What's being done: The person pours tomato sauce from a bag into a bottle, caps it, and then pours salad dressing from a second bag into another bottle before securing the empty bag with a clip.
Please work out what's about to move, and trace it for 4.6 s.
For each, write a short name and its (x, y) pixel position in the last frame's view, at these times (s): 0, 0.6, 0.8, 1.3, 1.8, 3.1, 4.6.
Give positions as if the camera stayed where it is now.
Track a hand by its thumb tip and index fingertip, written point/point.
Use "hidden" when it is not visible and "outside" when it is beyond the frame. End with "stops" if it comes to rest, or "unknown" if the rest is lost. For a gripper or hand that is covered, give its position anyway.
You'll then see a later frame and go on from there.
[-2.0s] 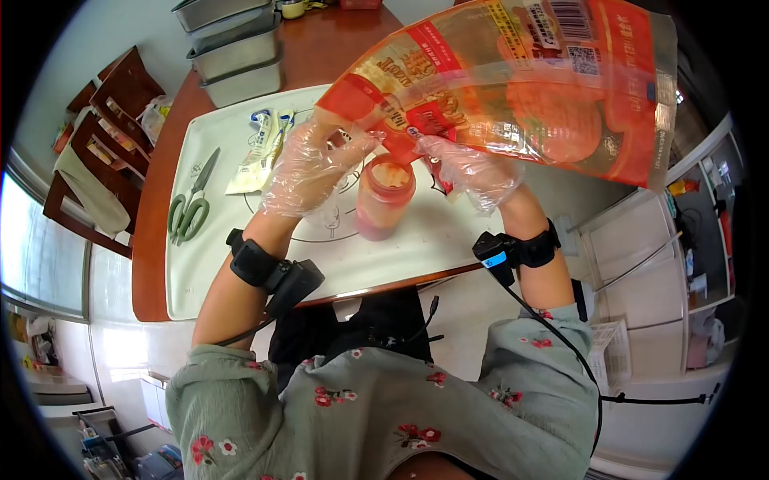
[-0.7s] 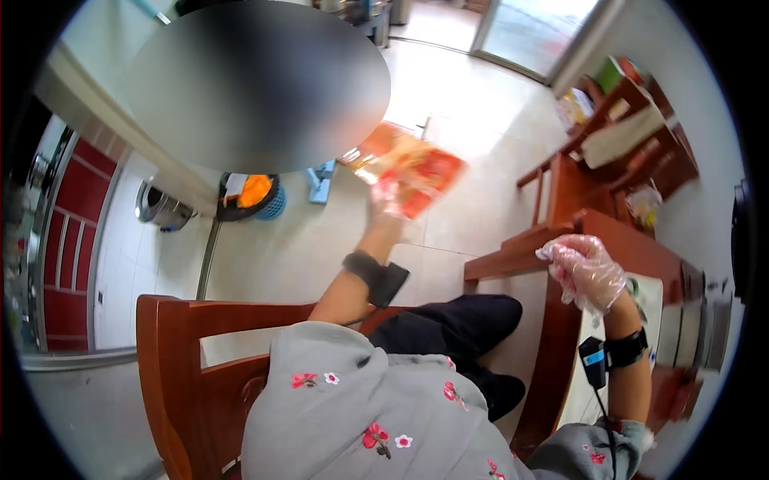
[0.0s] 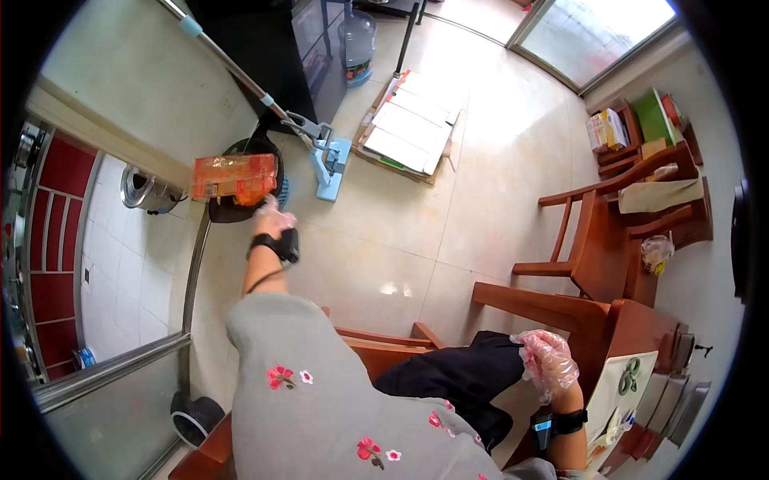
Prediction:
red tomato ketchup bag: outside outside outside outside outside (629, 429) (622, 432)
pink binder clip: hidden hidden outside outside outside (638, 457) hidden
left hand: (285, 204)/(285, 211) (607, 414)/(594, 415) (587, 471)/(592, 467) (608, 475)/(606, 470) (617, 478)/(619, 477) (628, 439)/(645, 421) (612, 443)/(629, 418)
right hand: (532, 337)/(523, 342) (608, 479)/(607, 473) outside outside outside (640, 467)/(651, 460) (648, 463)/(649, 464)

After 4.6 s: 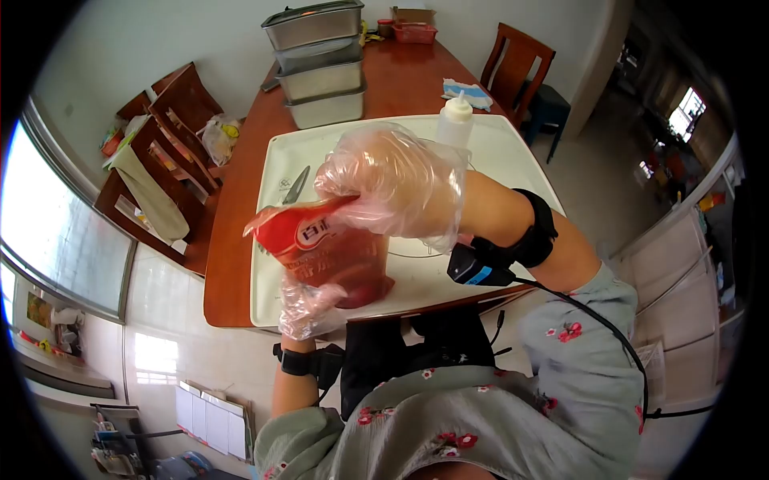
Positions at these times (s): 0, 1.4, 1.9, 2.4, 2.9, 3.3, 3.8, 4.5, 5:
red tomato ketchup bag: (336, 254) (371, 232) (381, 218) (396, 220) (402, 219) (399, 222) (393, 217) (393, 214) (398, 207)
left hand: (347, 288)/(318, 245) (374, 298)/(357, 237) (403, 263)/(385, 182) (424, 253)/(420, 189) (443, 249)/(426, 203) (428, 239)/(426, 210) (421, 234)/(426, 209) (405, 232)/(427, 209) (394, 230)/(417, 203)
right hand: (334, 221)/(343, 199) (416, 251)/(410, 199) (436, 230)/(426, 190) (448, 209)/(432, 192) (457, 208)/(432, 186) (453, 206)/(427, 185) (445, 203)/(417, 185) (447, 196)/(426, 185) (458, 189)/(437, 174)

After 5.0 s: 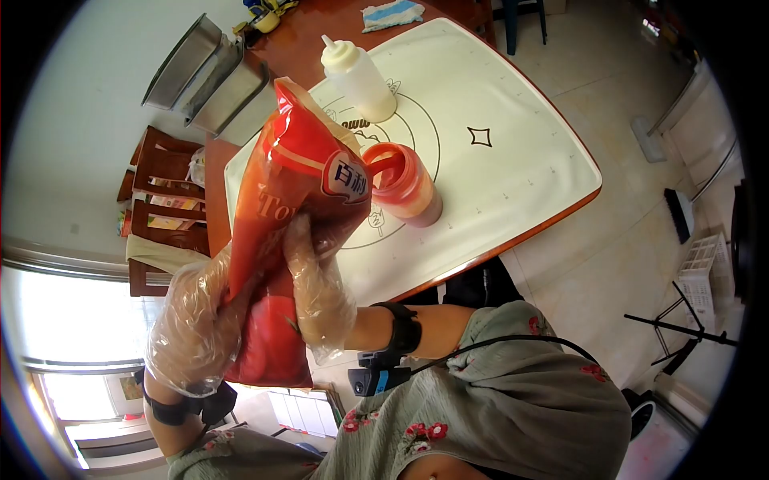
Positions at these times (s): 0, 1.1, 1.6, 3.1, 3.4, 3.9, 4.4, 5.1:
left hand: (238, 299)/(247, 260) (246, 283)/(256, 248) (250, 275)/(256, 245) (238, 260)/(241, 238) (237, 267)/(238, 247) (250, 275)/(253, 251) (252, 272)/(256, 250) (246, 275)/(248, 251)
right hand: (287, 214)/(267, 203) (297, 208)/(277, 199) (298, 207)/(277, 197) (295, 223)/(282, 182) (309, 189)/(285, 177) (323, 174)/(282, 169) (341, 173)/(284, 171) (325, 172)/(269, 175)

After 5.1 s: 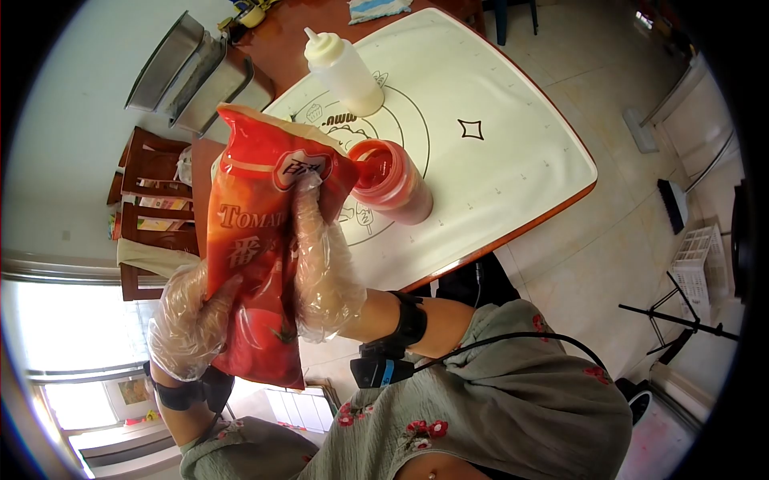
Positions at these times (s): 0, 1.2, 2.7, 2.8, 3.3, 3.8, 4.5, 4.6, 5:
red tomato ketchup bag: (261, 245) (258, 248) (254, 242) (253, 237) (260, 246) (217, 297) (223, 314) (213, 321) (216, 313)
left hand: (233, 284)/(233, 259) (231, 289)/(228, 261) (228, 282)/(225, 259) (228, 281)/(226, 257) (243, 277)/(242, 256) (190, 309)/(194, 275) (173, 305)/(168, 298) (166, 310)/(159, 309) (149, 294)/(148, 297)
right hand: (309, 175)/(252, 179) (307, 177)/(253, 178) (284, 175)/(260, 168) (281, 176)/(263, 164) (247, 209)/(241, 202) (209, 292)/(203, 272) (216, 302)/(204, 277) (208, 309)/(193, 278) (251, 302)/(228, 271)

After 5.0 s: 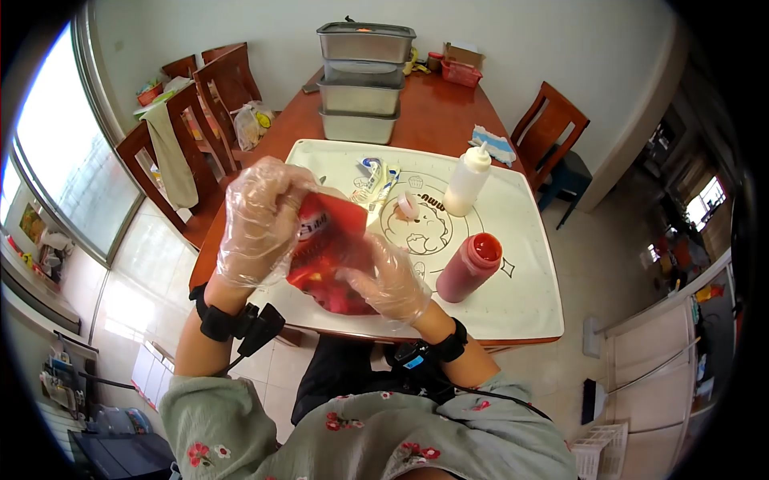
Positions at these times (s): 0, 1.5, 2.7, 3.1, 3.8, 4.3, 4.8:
left hand: (299, 184)/(303, 185) (336, 199)/(338, 189) (321, 195)/(329, 181) (318, 202)/(332, 186) (314, 206)/(325, 189) (330, 216)/(334, 197) (310, 209)/(326, 193)
right hand: (345, 270)/(354, 234) (372, 230)/(362, 220) (376, 264)/(372, 264) (373, 262)/(372, 240) (375, 280)/(376, 269) (336, 223)/(331, 215) (353, 282)/(350, 274)

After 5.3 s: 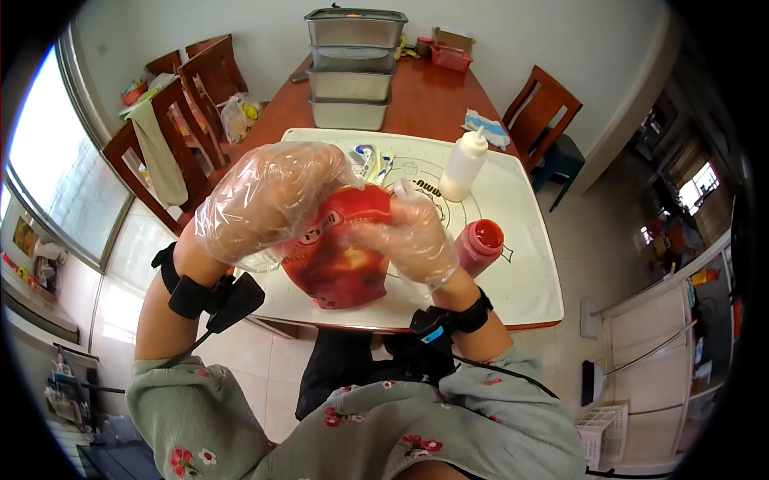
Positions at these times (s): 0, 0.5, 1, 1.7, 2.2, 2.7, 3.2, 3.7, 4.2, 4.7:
red tomato ketchup bag: (338, 250) (332, 249) (330, 247) (326, 244) (314, 251) (323, 255) (324, 262) (327, 252) (323, 252) (340, 253)
left hand: (317, 200)/(331, 179) (309, 201)/(323, 183) (307, 198)/(322, 177) (309, 187)/(313, 174) (298, 191)/(280, 167) (319, 227)/(312, 193) (321, 206)/(303, 152) (332, 226)/(300, 171) (320, 204)/(318, 190) (328, 236)/(321, 230)
right hand: (350, 231)/(344, 228) (357, 232)/(353, 232) (368, 272)/(368, 268) (341, 278)/(339, 267) (326, 183)/(328, 180) (336, 190)/(341, 190) (310, 184)/(309, 183) (308, 189)/(304, 182) (312, 191)/(319, 177) (293, 211)/(305, 193)

